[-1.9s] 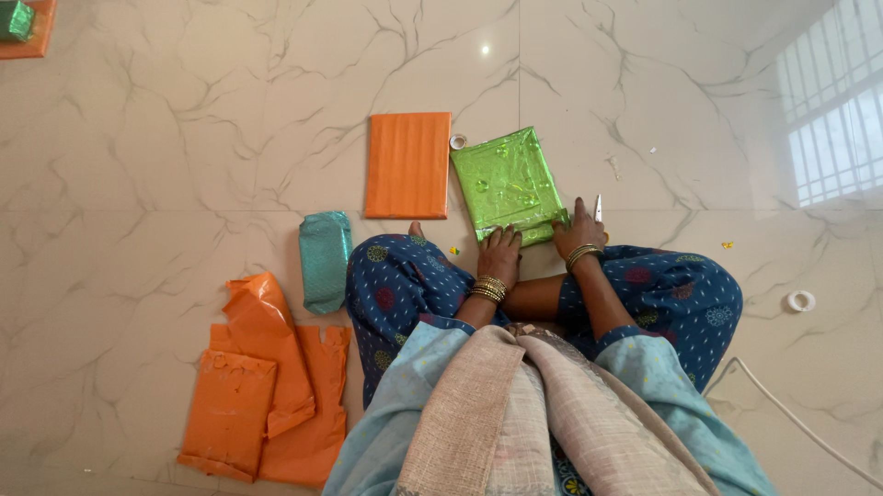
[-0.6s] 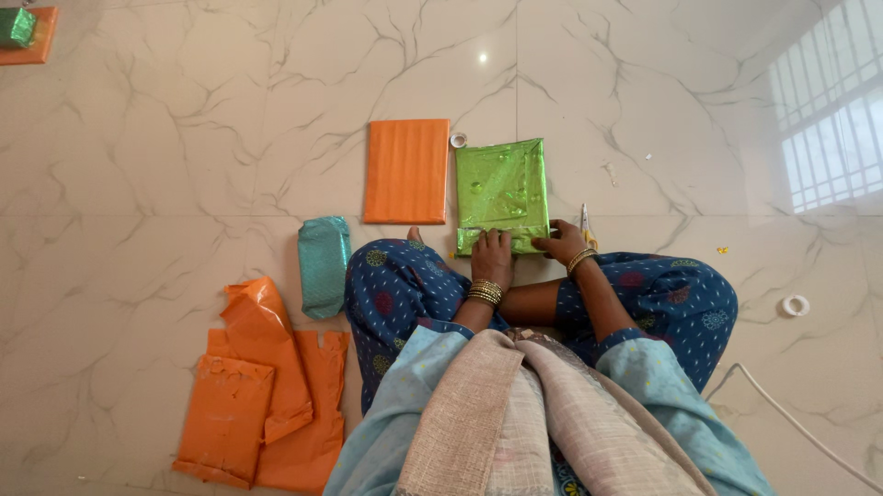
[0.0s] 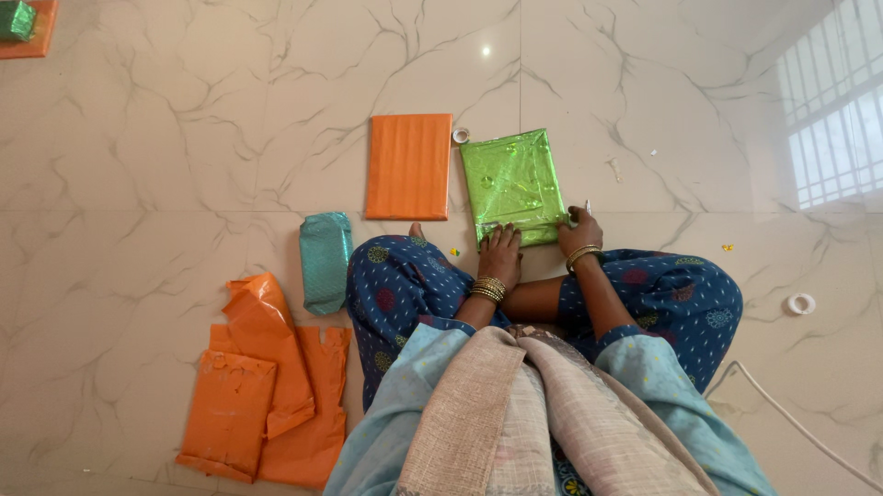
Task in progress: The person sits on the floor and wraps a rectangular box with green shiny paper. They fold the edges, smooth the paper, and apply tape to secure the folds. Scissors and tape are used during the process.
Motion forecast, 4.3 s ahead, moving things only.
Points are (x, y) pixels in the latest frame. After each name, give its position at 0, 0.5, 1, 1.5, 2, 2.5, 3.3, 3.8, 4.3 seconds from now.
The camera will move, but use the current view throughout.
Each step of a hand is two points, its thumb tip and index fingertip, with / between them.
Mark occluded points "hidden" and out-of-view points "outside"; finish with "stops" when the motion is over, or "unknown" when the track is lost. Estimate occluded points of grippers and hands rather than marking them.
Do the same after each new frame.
left hand: (520, 255)/(518, 230) (501, 245)/(501, 223) (492, 231)/(493, 225) (493, 230)/(490, 227) (494, 233)/(490, 225) (490, 235)/(491, 230) (493, 232)/(495, 230) (489, 235)/(494, 231) (476, 235)/(483, 232)
right hand: (559, 221)/(572, 208) (528, 250)/(516, 231) (527, 248)/(516, 233) (526, 247)/(516, 235) (526, 247)/(516, 234) (526, 248)/(516, 236) (526, 245)/(516, 232) (520, 238)/(515, 235) (522, 235)/(519, 234)

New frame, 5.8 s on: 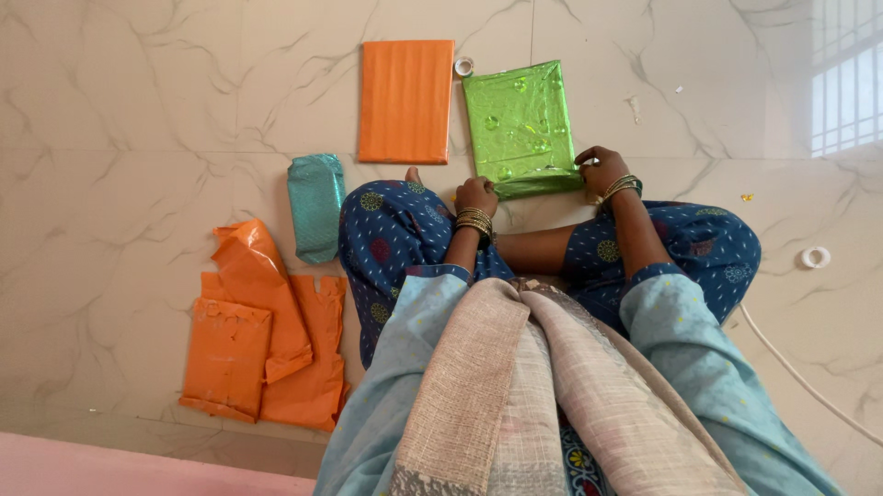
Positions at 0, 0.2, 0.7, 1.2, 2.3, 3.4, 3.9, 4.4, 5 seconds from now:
left hand: (489, 186)/(491, 187) (489, 187)/(490, 187) (488, 185)/(488, 186) (487, 186)/(488, 184) (488, 182)/(478, 178) (486, 185)/(482, 177) (478, 183)/(480, 185) (526, 200)/(536, 176) (518, 199)/(526, 175)
right hand: (584, 168)/(579, 162) (573, 170)/(569, 166) (566, 173)/(561, 169) (546, 175)/(541, 172) (550, 175)/(546, 176) (549, 175)/(544, 177) (545, 169)/(544, 171) (548, 169)/(545, 172) (567, 171)/(569, 171)

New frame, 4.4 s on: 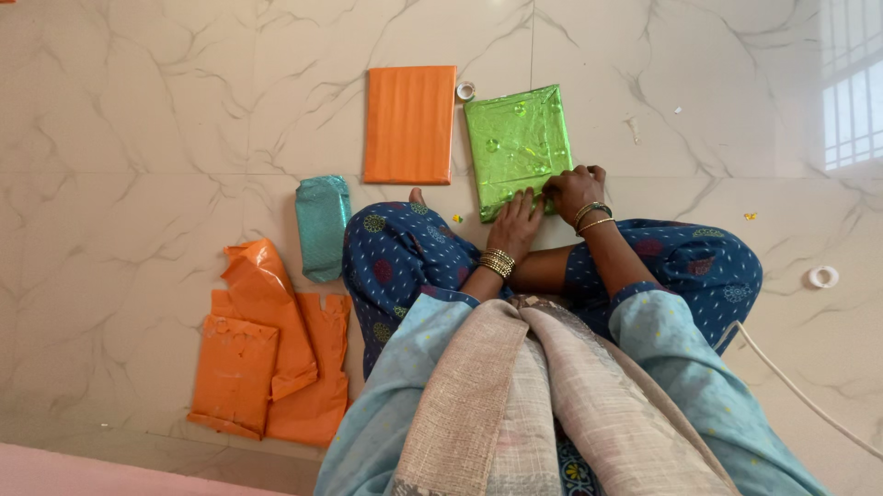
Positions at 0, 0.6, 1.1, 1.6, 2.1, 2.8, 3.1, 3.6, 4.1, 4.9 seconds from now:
left hand: (528, 221)/(539, 197) (521, 219)/(528, 196) (527, 226)/(528, 195) (527, 224)/(526, 195) (527, 225)/(526, 196) (524, 220)/(527, 194) (527, 225)/(527, 196) (527, 223)/(531, 196) (528, 233)/(524, 200) (486, 201)/(482, 202)
right hand: (550, 190)/(547, 194) (569, 192)/(571, 192) (570, 184)/(575, 183) (537, 210)/(538, 201) (572, 188)/(562, 175) (568, 185)/(572, 185) (565, 210)/(557, 192) (545, 222)/(550, 186) stops

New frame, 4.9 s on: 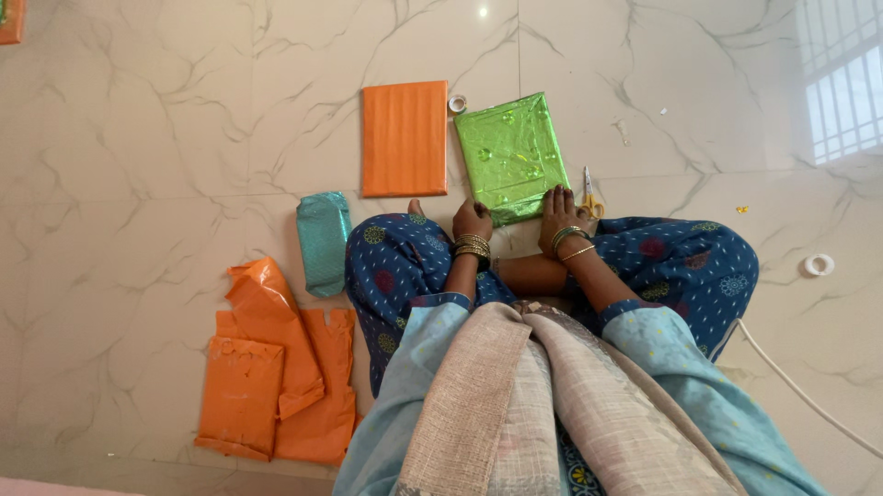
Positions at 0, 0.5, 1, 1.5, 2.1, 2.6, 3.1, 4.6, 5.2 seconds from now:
left hand: (486, 206)/(481, 208) (489, 205)/(490, 206) (479, 204)/(480, 204) (482, 208)/(480, 207) (484, 209)/(478, 212) (482, 206)/(475, 197) (524, 231)/(530, 212) (525, 226)/(528, 200) (525, 227)/(527, 199)

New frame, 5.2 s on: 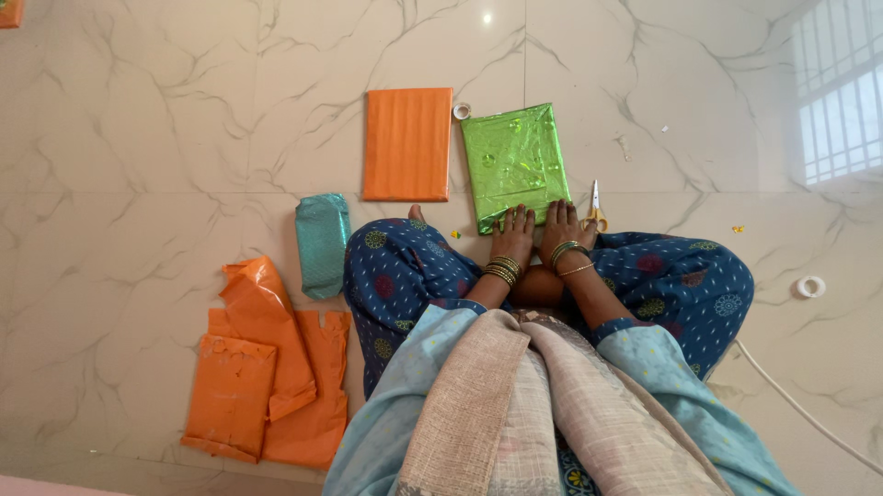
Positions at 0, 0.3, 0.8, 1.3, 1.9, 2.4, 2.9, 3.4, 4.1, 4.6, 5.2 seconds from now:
right hand: (547, 234)/(557, 198) (549, 238)/(564, 198) (561, 223)/(563, 207) (569, 201)/(569, 200) (573, 206)/(567, 199) (572, 205)/(568, 199) (554, 208)/(552, 207) (558, 211)/(557, 204) (540, 232)/(540, 230) (537, 225)/(539, 223) (536, 225)/(538, 225)

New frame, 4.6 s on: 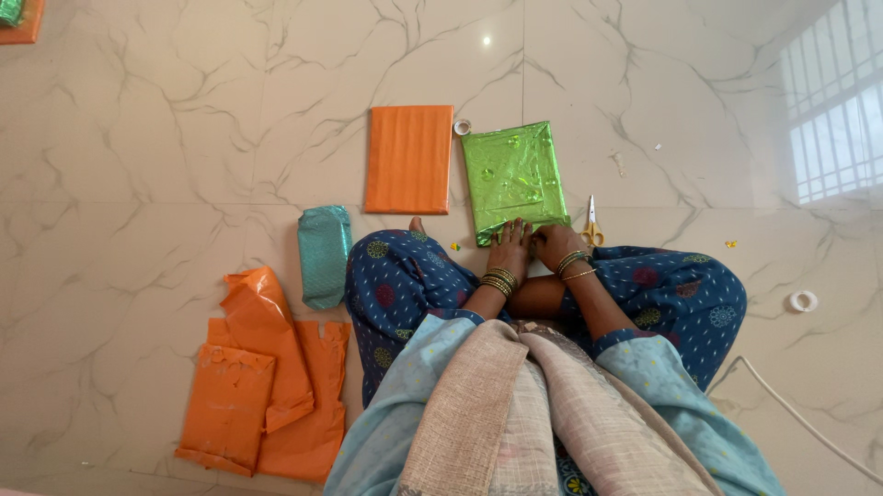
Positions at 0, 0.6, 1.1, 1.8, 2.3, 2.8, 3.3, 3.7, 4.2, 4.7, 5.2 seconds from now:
box wrapped in shiny green paper: (515, 182) (514, 183) (517, 182) (515, 186) (513, 184) (518, 174) (518, 179) (515, 178) (521, 174) (523, 175) (539, 174)
small tape roll: (462, 127) (462, 127) (462, 127) (462, 127) (462, 127) (462, 127) (458, 116) (536, 123) (590, 213) (579, 211) (568, 246)
left hand: (525, 252)/(528, 221) (524, 251)/(528, 222) (520, 245)/(529, 223) (524, 258)/(527, 223) (533, 242)/(528, 223) (529, 264)/(523, 233) (522, 261)/(526, 234) (522, 251)/(528, 218) (533, 257)/(533, 215) (530, 222)/(528, 213) (553, 254)/(561, 232)
right hand: (536, 239)/(538, 238) (534, 240)/(537, 239) (513, 275)/(516, 259) (473, 286)/(475, 275) (495, 298)/(499, 292) (500, 193)/(503, 183) (442, 152)/(452, 120) (527, 124)/(529, 119) (587, 216)/(591, 205) (581, 213)/(582, 203) (576, 266)/(575, 256)

